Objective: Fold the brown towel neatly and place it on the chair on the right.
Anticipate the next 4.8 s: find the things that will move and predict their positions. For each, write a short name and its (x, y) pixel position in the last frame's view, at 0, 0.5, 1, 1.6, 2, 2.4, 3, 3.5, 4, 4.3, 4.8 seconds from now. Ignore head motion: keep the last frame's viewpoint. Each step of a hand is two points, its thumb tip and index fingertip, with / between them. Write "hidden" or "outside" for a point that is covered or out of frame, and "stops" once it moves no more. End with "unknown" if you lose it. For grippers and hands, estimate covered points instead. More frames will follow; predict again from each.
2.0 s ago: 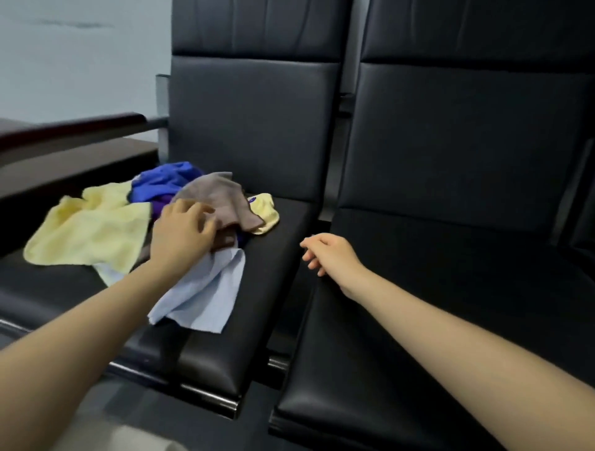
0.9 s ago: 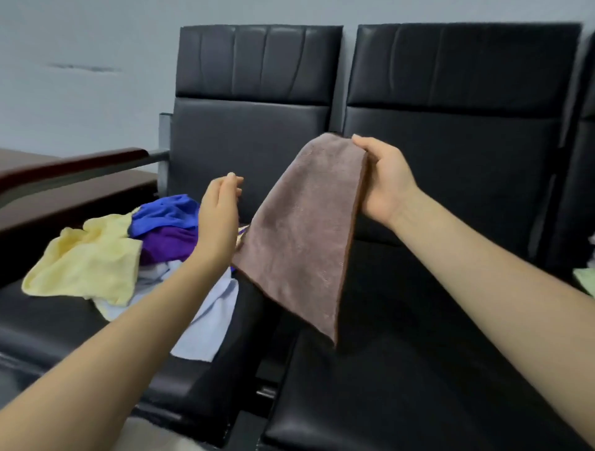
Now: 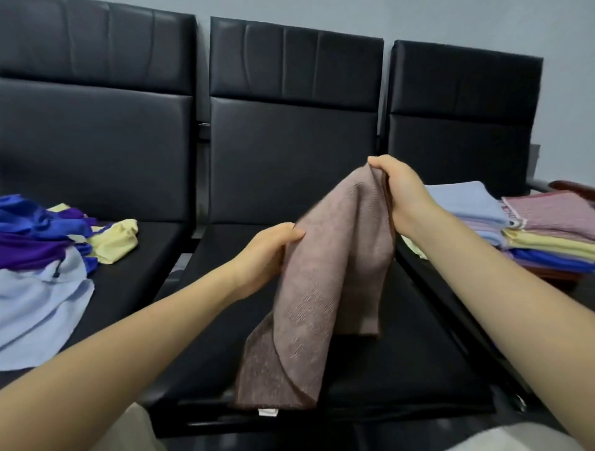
brown towel: (321, 279) (319, 252) (308, 304) (294, 313) (285, 308) (285, 308) (281, 294) (297, 304) (299, 290) stops
left hand: (309, 237)/(308, 248) (251, 189)/(270, 202) (250, 209)/(254, 218) (225, 250)/(222, 240) (277, 290)/(276, 293) (272, 352)/(278, 344) (268, 317)/(258, 321) (237, 291)/(232, 301) (246, 259)/(241, 263) (234, 261)/(230, 251) (304, 296)/(290, 272)
right hand: (363, 159)/(363, 170) (385, 174)/(375, 183) (369, 195)/(367, 203) (339, 243)/(346, 236) (304, 284)/(304, 294) (296, 386)/(293, 364) (308, 327)/(311, 327) (365, 298)/(358, 300) (353, 261)/(352, 267) (352, 265)/(364, 265) (347, 283)/(354, 288)

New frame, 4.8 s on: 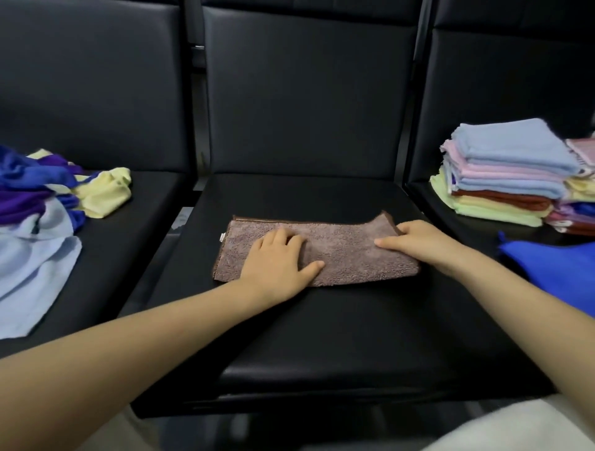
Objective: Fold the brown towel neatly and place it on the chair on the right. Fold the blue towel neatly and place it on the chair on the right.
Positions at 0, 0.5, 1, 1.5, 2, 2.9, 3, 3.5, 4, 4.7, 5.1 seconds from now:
brown towel: (318, 251) (298, 247) (258, 257) (305, 242) (543, 223) (589, 273) stops
blue towel: (30, 171) (30, 171) (30, 171) (30, 171) (30, 171) (30, 171) (30, 171) (30, 171) outside (82, 140) (265, 196)
left hand: (323, 256)/(305, 229) (227, 204)/(235, 212) (210, 228)/(216, 242) (287, 226)/(286, 226) (500, 218)/(501, 213) (326, 193)/(330, 195) (236, 179)/(243, 182) outside outside (38, 143)/(52, 135) (242, 145)/(237, 177)
right hand: (373, 241)/(381, 248) (327, 190)/(326, 188) (267, 231)/(261, 239) (321, 224)/(324, 226) (579, 224)/(574, 217) (387, 224)/(383, 231) (315, 227)/(309, 234) (132, 193)/(130, 202) outside/(11, 191) (115, 29)/(111, 46) (309, 65)/(308, 83)

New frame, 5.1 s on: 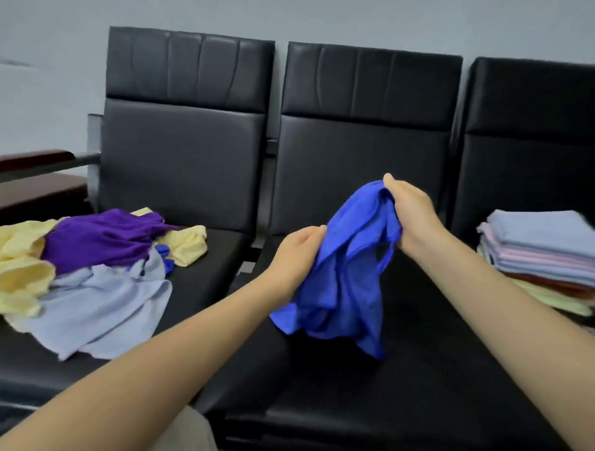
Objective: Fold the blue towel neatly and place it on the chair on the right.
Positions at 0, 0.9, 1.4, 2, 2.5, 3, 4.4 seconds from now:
blue towel: (346, 270) (365, 345) (389, 358) (365, 313) (364, 320) (366, 318) (364, 328)
left hand: (325, 228)/(319, 251) (345, 302)/(331, 310) (357, 268)/(356, 282) (297, 244)/(289, 237) (313, 284)/(295, 306) (327, 310)/(311, 322) (271, 325)/(283, 315)
right hand: (379, 176)/(380, 190) (414, 318)/(413, 320) (440, 299)/(438, 289) (431, 261)/(424, 261) (416, 300)/(435, 297) (397, 342)/(414, 353) (451, 347)/(455, 344)

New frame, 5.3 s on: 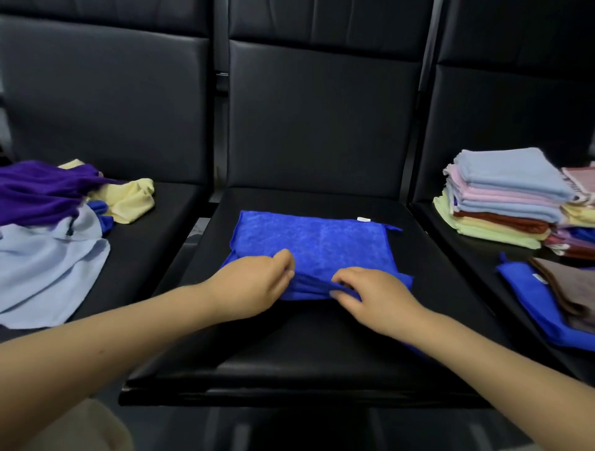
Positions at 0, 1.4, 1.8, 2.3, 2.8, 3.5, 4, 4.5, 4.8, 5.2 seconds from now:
blue towel: (314, 256) (310, 270) (302, 258) (312, 259) (311, 264) (282, 259) (275, 254) (259, 260) (305, 254) (474, 228)
left hand: (294, 270)/(286, 272) (248, 233)/(249, 235) (234, 216)/(228, 219) (283, 249)/(276, 237) (261, 257)/(256, 242) (272, 217)/(278, 238) (259, 210)/(269, 218) (235, 249)/(224, 250) (286, 229)/(289, 236) (417, 216)/(426, 220)
right hand: (327, 290)/(330, 287) (377, 229)/(375, 238) (371, 231)/(376, 239) (363, 248)/(384, 254) (368, 267)/(391, 274) (311, 204)/(298, 214) (315, 237)/(321, 239) (286, 261)/(311, 265) (313, 235)/(311, 236) (481, 205)/(483, 200)

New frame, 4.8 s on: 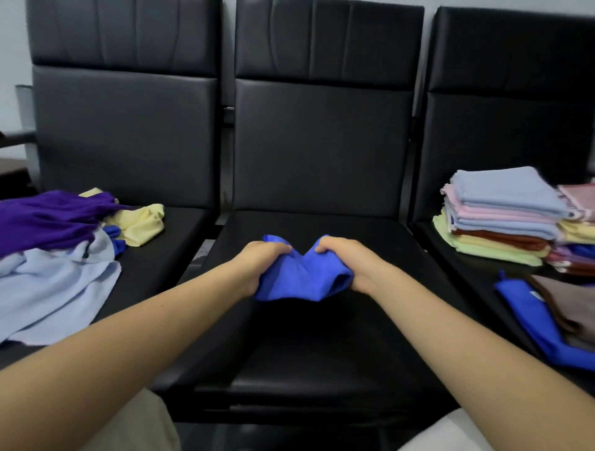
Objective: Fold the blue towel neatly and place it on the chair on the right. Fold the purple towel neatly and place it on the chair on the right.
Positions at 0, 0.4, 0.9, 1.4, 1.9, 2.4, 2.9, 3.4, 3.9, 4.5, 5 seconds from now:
blue towel: (303, 273) (460, 247) outside (558, 297) stops
purple towel: (52, 219) (52, 219) (52, 219) (52, 219) (52, 219) (52, 219) (55, 219) (227, 207) (322, 239) (305, 267) (295, 247)
left hand: (289, 249)/(292, 256) (415, 236)/(423, 240) (581, 312)/(550, 299) (412, 259)/(413, 261) (126, 213)/(136, 208) outside outside (79, 209)/(85, 228) (301, 211)/(308, 215) (288, 210)/(293, 223) (230, 170)/(239, 184)
right hand: (314, 254)/(312, 256) (478, 224)/(479, 219) outside (459, 260)/(458, 261) (237, 250)/(234, 254) (90, 220)/(106, 234) (76, 194)/(77, 203) (213, 114)/(206, 120) (341, 179)/(334, 188) (313, 285)/(317, 261) (352, 213)/(342, 215)

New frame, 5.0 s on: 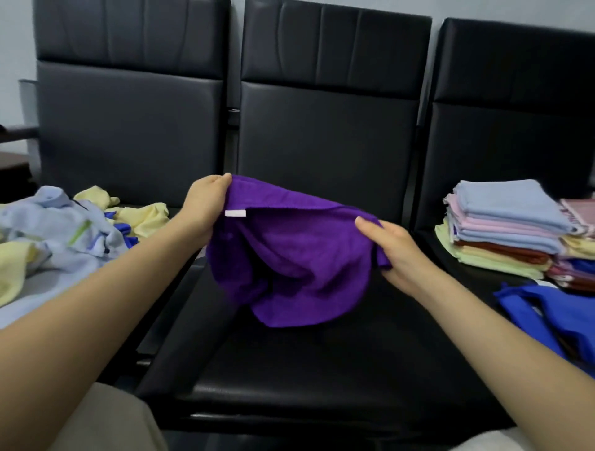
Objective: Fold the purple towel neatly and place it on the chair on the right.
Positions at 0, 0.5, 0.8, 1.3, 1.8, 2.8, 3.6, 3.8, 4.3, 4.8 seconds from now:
purple towel: (293, 253) (316, 307) (318, 316) (319, 311) (312, 290) (309, 292) (327, 318) (325, 312) (315, 304) (309, 304)
left hand: (230, 174)/(239, 188) (248, 234)/(255, 236) (300, 272)/(292, 260) (273, 229)/(266, 240) (284, 232)/(285, 228) (264, 288)/(255, 296) (266, 304)/(249, 326) (261, 287)/(252, 306) (257, 269)/(250, 291) (219, 241)/(223, 263)
right hand: (353, 222)/(342, 223) (364, 244)/(363, 253) (371, 254)/(373, 258) (372, 259)/(375, 262) (370, 251)/(377, 245) (387, 265)/(388, 265) (400, 313)/(410, 300) (319, 376)/(339, 349) (330, 327)/(330, 319) (381, 306)/(386, 324)

